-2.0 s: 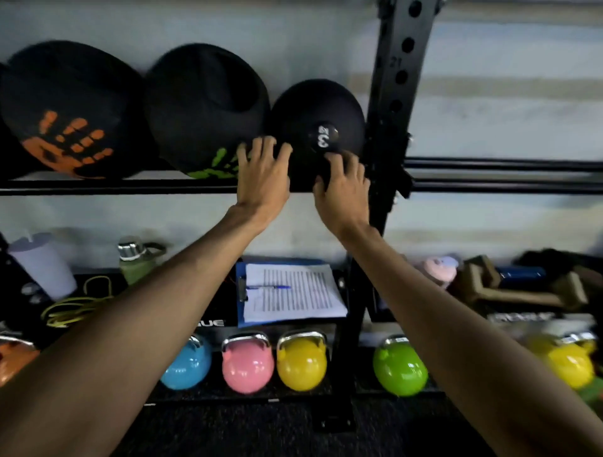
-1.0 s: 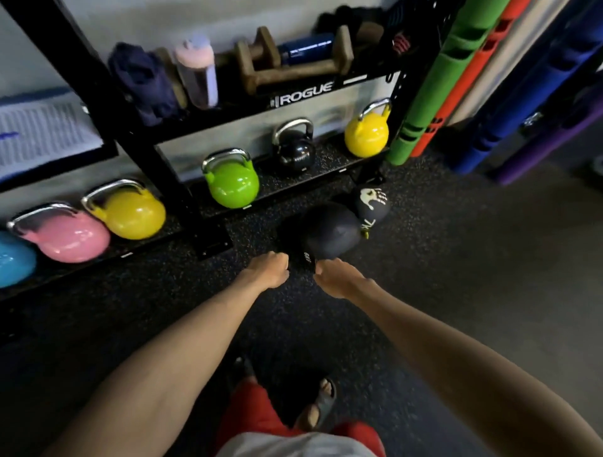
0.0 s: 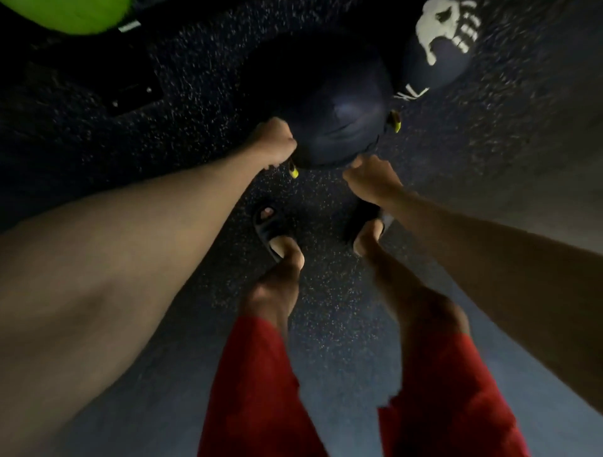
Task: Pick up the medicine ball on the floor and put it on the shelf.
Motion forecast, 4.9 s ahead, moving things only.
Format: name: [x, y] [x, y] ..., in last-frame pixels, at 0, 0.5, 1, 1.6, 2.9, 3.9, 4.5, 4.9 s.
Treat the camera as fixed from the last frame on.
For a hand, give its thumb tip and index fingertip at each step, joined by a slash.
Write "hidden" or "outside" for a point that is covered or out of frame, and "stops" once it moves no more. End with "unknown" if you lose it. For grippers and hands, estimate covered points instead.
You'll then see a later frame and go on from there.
large black 6 kg medicine ball with yellow loops: [323, 99] [326, 110] [329, 120] [361, 71] hidden hidden hidden hidden

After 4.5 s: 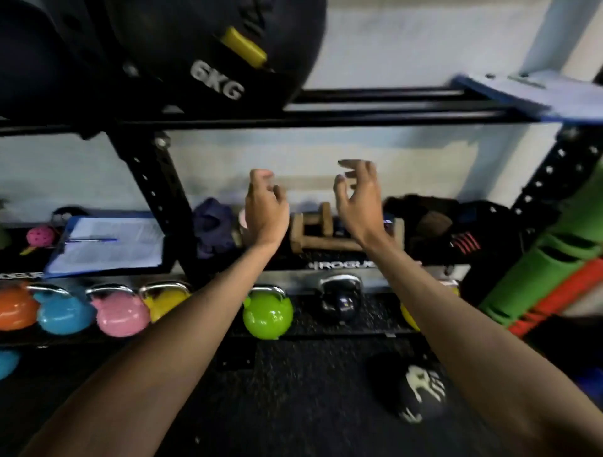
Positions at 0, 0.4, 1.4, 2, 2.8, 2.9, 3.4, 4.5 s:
black medicine ball with white handprint: [418, 392] [418, 392] [418, 392] [421, 384] [421, 398] [425, 399] [463, 359] outside
left hand: [282, 197]/[279, 188] [394, 318]/[391, 318] [418, 397]/[415, 400] [417, 370]/[397, 377] [415, 378]/[402, 390] [419, 377]/[404, 390] [452, 326]/[435, 336] [509, 25]/[478, 71]
right hand: [345, 187]/[343, 176] [436, 325]/[432, 323] [451, 409]/[451, 410] [444, 368]/[444, 376] [447, 384]/[446, 401] [452, 384]/[453, 402] [511, 336]/[505, 364] outside

